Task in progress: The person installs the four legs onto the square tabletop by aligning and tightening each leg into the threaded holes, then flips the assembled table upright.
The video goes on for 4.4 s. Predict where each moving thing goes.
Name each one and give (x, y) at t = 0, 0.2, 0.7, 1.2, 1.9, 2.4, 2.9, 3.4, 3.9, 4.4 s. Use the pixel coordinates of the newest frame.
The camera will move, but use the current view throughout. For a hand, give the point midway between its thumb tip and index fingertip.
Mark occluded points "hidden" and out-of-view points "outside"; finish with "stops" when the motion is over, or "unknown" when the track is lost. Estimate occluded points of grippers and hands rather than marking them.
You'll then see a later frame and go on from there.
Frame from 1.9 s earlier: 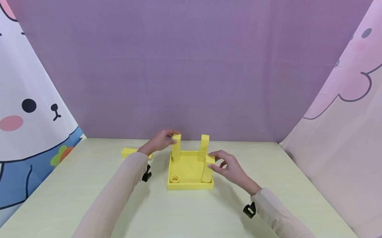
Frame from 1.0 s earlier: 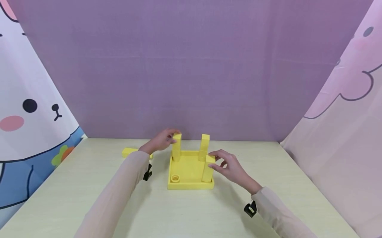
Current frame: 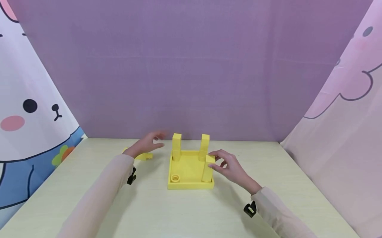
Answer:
yellow square table leg: (140, 157) (140, 157) (140, 157) (140, 157) (137, 153) (138, 153) (138, 155) (140, 154) (142, 154) (146, 151)
left hand: (165, 141) (159, 145) (145, 151) (134, 152) (128, 152) (126, 154) (125, 155) (127, 154) (130, 151) (138, 146)

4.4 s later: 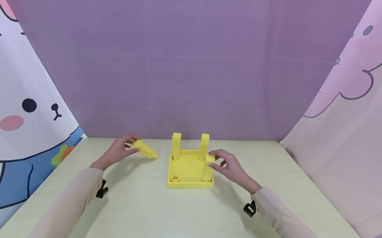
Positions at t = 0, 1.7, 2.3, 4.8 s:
yellow square table leg: (145, 149) (155, 153) (161, 155) (175, 168)
left hand: (138, 145) (153, 146) (159, 148) (177, 160)

